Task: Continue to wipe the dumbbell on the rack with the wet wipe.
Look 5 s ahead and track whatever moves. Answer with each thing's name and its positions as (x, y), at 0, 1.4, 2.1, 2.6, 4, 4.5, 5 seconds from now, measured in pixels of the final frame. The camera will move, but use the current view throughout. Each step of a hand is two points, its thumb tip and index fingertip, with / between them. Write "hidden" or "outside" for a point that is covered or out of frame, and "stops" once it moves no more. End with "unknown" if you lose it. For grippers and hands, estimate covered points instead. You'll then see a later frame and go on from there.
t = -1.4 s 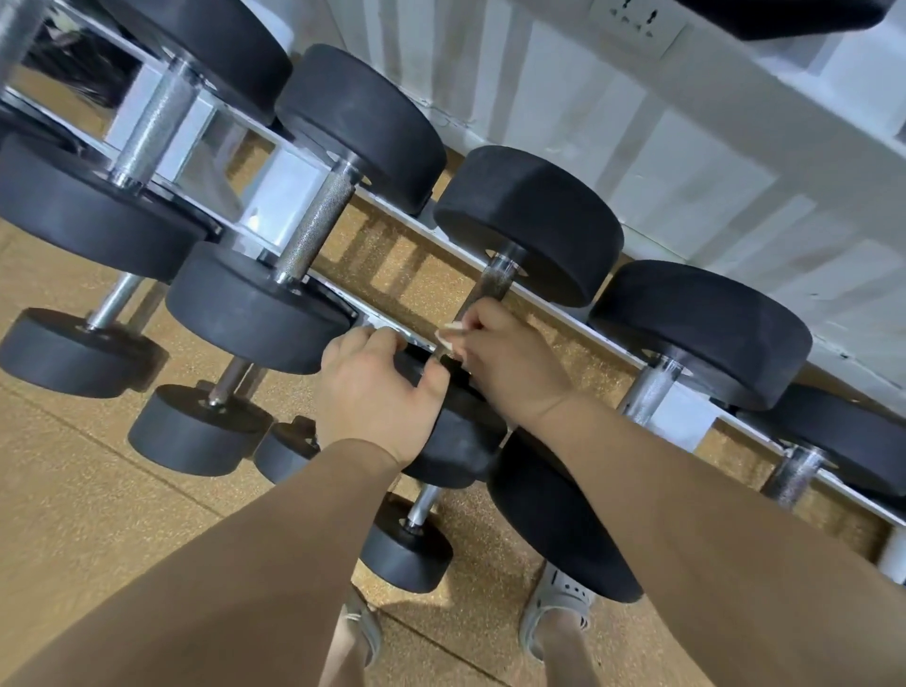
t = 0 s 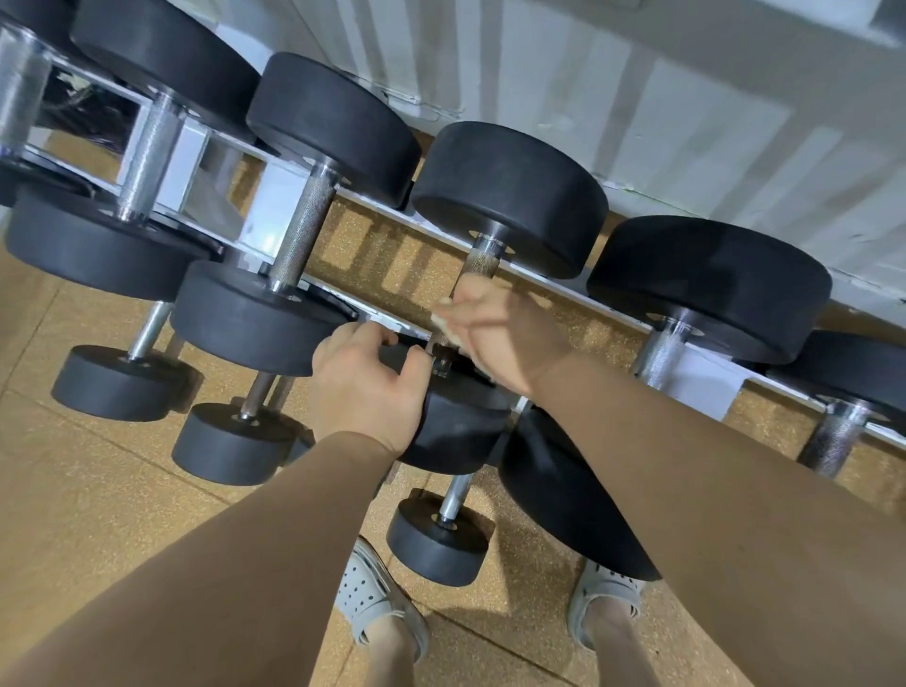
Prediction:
small crumpled wet wipe: (443, 319) (458, 272) (439, 324) (454, 287) (468, 273) (456, 289) (435, 325)
left hand: (412, 345)/(395, 351) (408, 351)/(393, 352) (408, 352)/(394, 353) (411, 353)/(395, 352) (410, 350)/(401, 357) (406, 345)/(394, 371) (388, 342)/(391, 368)
right hand: (441, 316)/(454, 329) (483, 287)/(460, 273) (443, 330)/(441, 352) (467, 290)/(455, 294) (479, 277)/(471, 274) (462, 294)/(450, 283) (442, 320)/(432, 312)

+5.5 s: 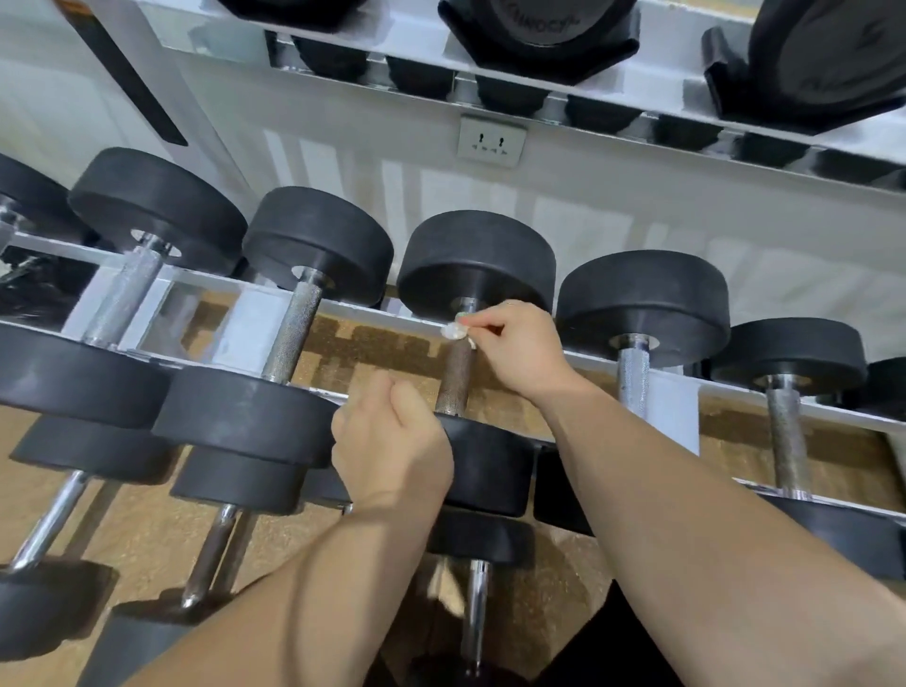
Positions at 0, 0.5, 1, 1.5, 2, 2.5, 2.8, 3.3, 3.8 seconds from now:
small crumpled wet wipe: (456, 331) (457, 330) (454, 345) (446, 358) (434, 353) (436, 353) (439, 378) (442, 379) (434, 359)
left hand: (389, 392)/(407, 411) (389, 393)/(413, 392) (391, 384)/(408, 398) (386, 390)/(403, 397) (409, 399)/(406, 414) (416, 402)/(402, 416) stops
right hand: (469, 328)/(458, 322) (462, 319)/(449, 319) (459, 341)/(449, 339) (450, 353)/(432, 349) (435, 355)/(433, 351) (442, 353)/(434, 355) (447, 379)/(428, 374) (444, 375)/(437, 374) (434, 353)/(433, 356)

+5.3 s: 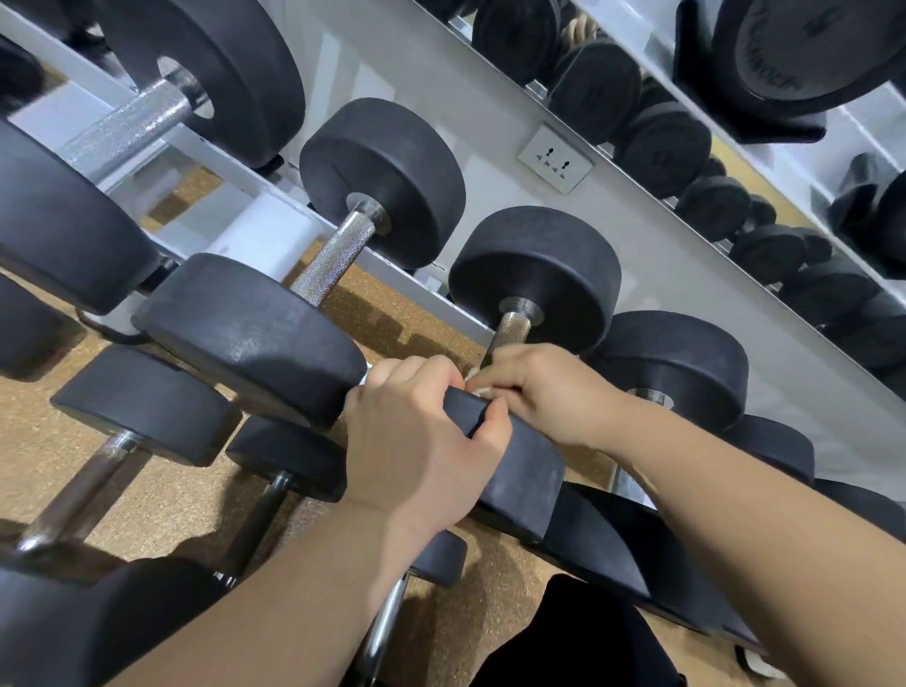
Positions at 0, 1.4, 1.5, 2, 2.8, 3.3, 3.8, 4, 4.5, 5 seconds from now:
small crumpled wet wipe: (473, 380) (526, 355) (530, 353) (506, 359) (534, 335) (522, 359) (509, 334) (513, 343) (524, 348) (522, 371)
left hand: (496, 398)/(460, 405) (511, 387)/(496, 359) (519, 380)/(520, 345) (495, 349)/(515, 356) (537, 336)/(536, 324) (516, 355)/(521, 353) (495, 311)/(507, 319) (499, 336)/(510, 332) (518, 345)/(524, 342) (522, 369)/(521, 370)
right hand: (484, 397)/(464, 397) (549, 363)/(528, 345) (551, 372)/(531, 341) (566, 411)/(569, 378) (565, 426)/(517, 433) (560, 428)/(520, 435) (558, 431)/(521, 437) stops

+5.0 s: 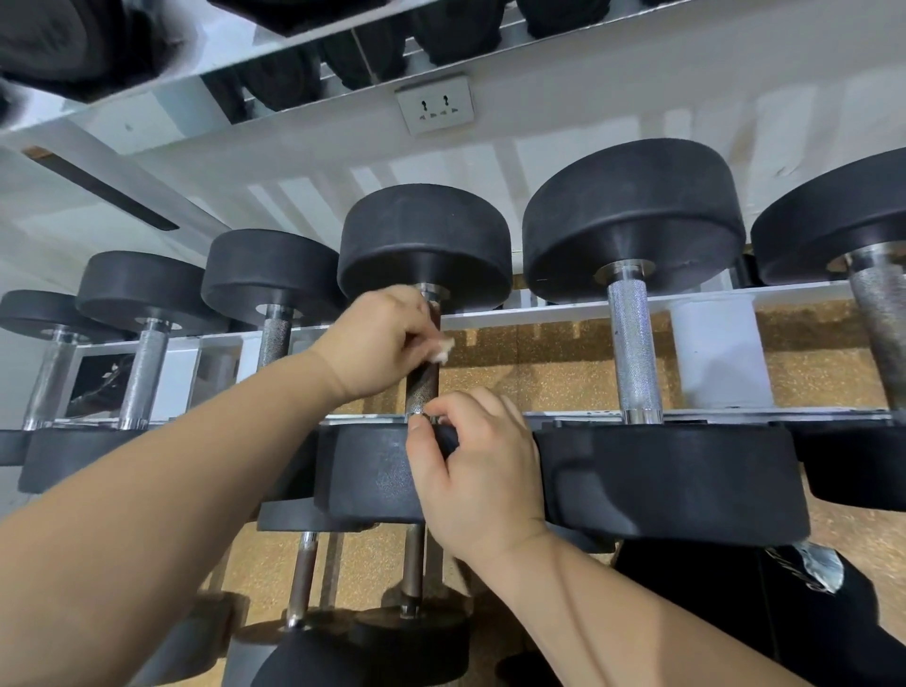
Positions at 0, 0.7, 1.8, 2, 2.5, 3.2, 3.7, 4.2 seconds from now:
small crumpled wet wipe: (443, 350) (447, 348) (452, 344) (415, 392) (288, 351) outside outside (29, 397)
left hand: (441, 349)/(441, 349) (439, 353)/(442, 348) (451, 342)/(449, 350) (400, 386)/(406, 390) (290, 388)/(278, 361) outside outside (32, 412)/(52, 415)
right hand: (422, 414)/(428, 423) (420, 417)/(428, 425) (417, 422)/(424, 422) (416, 419)/(420, 420) (297, 332)/(285, 340) outside outside (3, 406)/(21, 404)

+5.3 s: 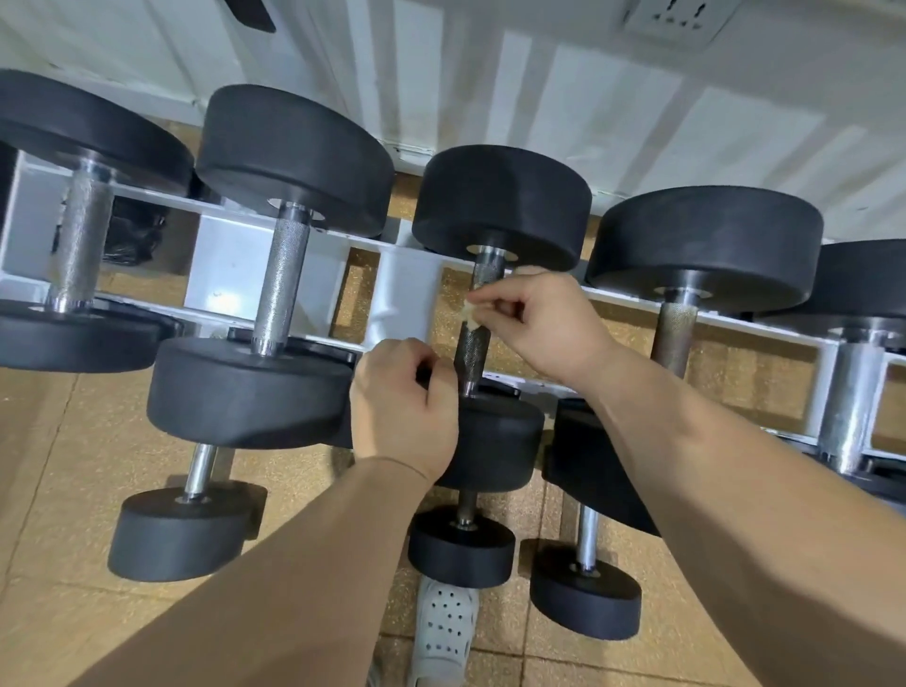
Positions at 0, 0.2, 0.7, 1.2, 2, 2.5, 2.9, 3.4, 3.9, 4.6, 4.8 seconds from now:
small crumpled wet wipe: (471, 313) (465, 313) (469, 318) (461, 322) (457, 361) (483, 314) (485, 291) (474, 290) (459, 321) (465, 303) (463, 305)
right hand: (478, 311)/(466, 295) (474, 313)/(469, 306) (484, 322)/(471, 315) (467, 327)/(461, 314) (476, 376)/(456, 360) (508, 321)/(491, 308) (481, 302)/(497, 281) (478, 297)/(476, 286) (465, 323)/(468, 328) (466, 303)/(474, 300) (463, 317)/(478, 324)

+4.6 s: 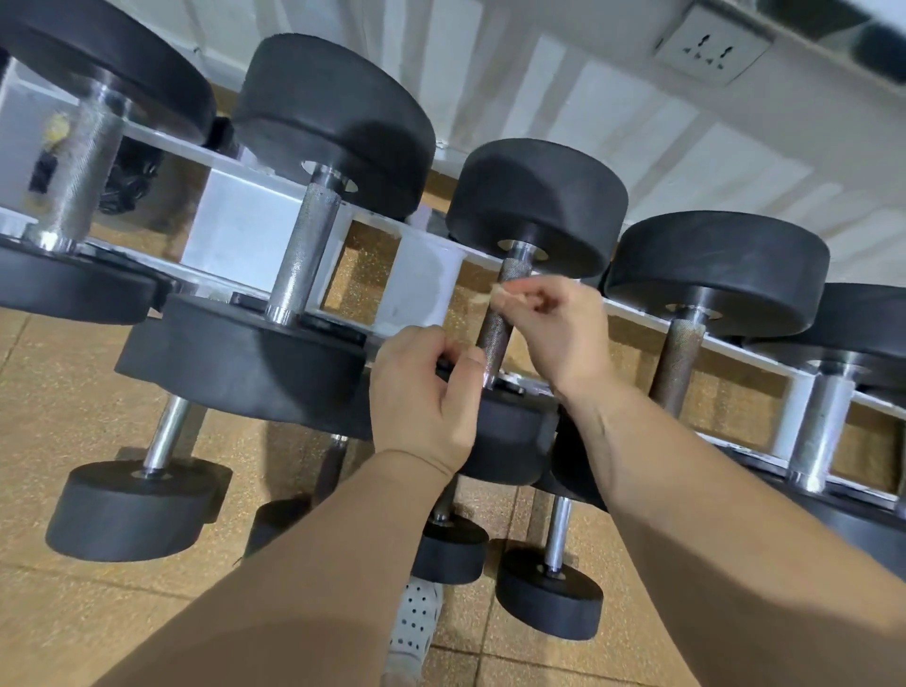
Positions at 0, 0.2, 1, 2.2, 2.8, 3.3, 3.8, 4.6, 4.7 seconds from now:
small crumpled wet wipe: (494, 296) (493, 298) (501, 289) (469, 346) (478, 299) (481, 320) (478, 327) (487, 277) (483, 301)
left hand: (468, 343)/(459, 377) (469, 346)/(464, 371) (497, 425)/(429, 327) (494, 431)/(437, 330) stops
right hand: (495, 296)/(503, 294) (490, 310)/(507, 318) (498, 299)/(503, 265) (481, 336)/(462, 339) (481, 292)/(475, 286) (487, 328)/(478, 312) (488, 328)/(481, 321) (496, 268)/(501, 273) (497, 319)/(487, 333)

